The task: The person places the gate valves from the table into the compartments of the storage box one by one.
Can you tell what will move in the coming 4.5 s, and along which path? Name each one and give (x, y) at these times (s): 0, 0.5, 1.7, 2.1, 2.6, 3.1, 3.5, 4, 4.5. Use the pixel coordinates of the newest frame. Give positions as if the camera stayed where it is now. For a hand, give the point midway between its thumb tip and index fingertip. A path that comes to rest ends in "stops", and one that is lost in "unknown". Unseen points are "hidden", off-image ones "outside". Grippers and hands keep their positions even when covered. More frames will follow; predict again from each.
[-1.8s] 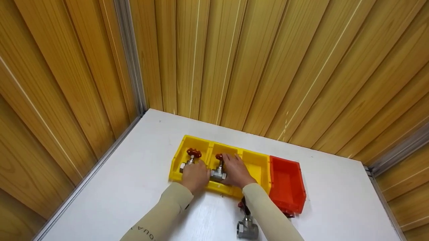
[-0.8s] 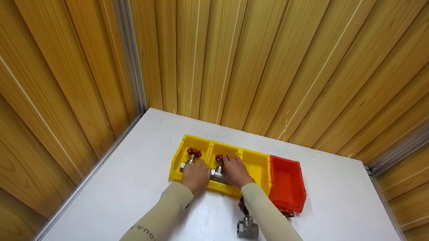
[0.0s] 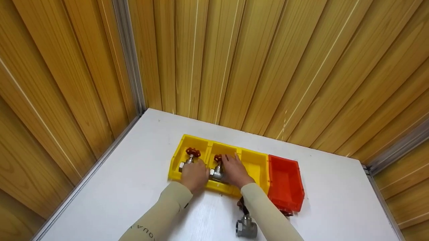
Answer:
left hand: (207, 169) (207, 168) (207, 172) (207, 172) (207, 174) (209, 173) (210, 163) (218, 167) (224, 169)

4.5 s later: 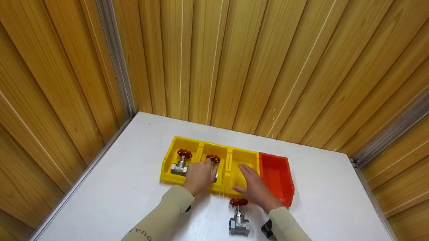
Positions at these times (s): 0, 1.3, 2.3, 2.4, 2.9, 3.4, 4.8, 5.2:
left hand: (216, 169) (227, 174) (232, 178) stops
right hand: (238, 178) (242, 192) (241, 213) stops

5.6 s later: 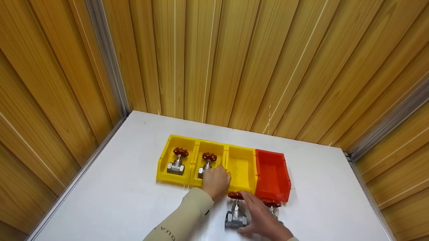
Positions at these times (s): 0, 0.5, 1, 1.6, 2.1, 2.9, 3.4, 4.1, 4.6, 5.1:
steel gate valve with red handwheel: (236, 212) (238, 207) (239, 200) (240, 192) (240, 188) (242, 183) (242, 180) (242, 175) stops
right hand: (240, 213) (242, 207) (243, 200) (245, 193) (245, 189) (247, 183) (247, 180) (246, 176) stops

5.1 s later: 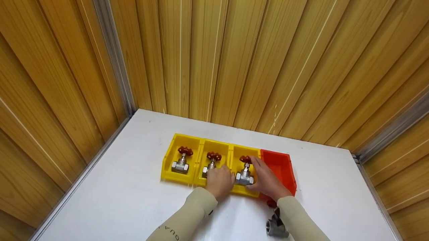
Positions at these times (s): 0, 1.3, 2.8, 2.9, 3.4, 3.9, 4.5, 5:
left hand: (233, 178) (233, 177) (233, 176) (233, 176) (233, 177) (232, 178) (236, 184) (242, 188)
right hand: (250, 173) (246, 171) (245, 169) (245, 169) (244, 170) (247, 162) (263, 160) (278, 164)

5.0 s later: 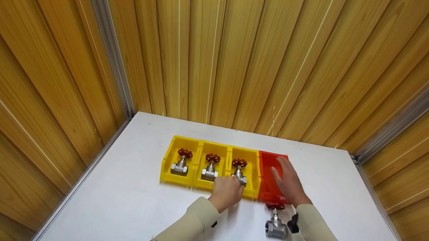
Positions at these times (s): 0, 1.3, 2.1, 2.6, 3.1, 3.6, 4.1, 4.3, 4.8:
left hand: (241, 190) (254, 203) (269, 214) (277, 221) (277, 222) (276, 225) (278, 225) (277, 224) (275, 227)
right hand: (277, 165) (291, 175) stops

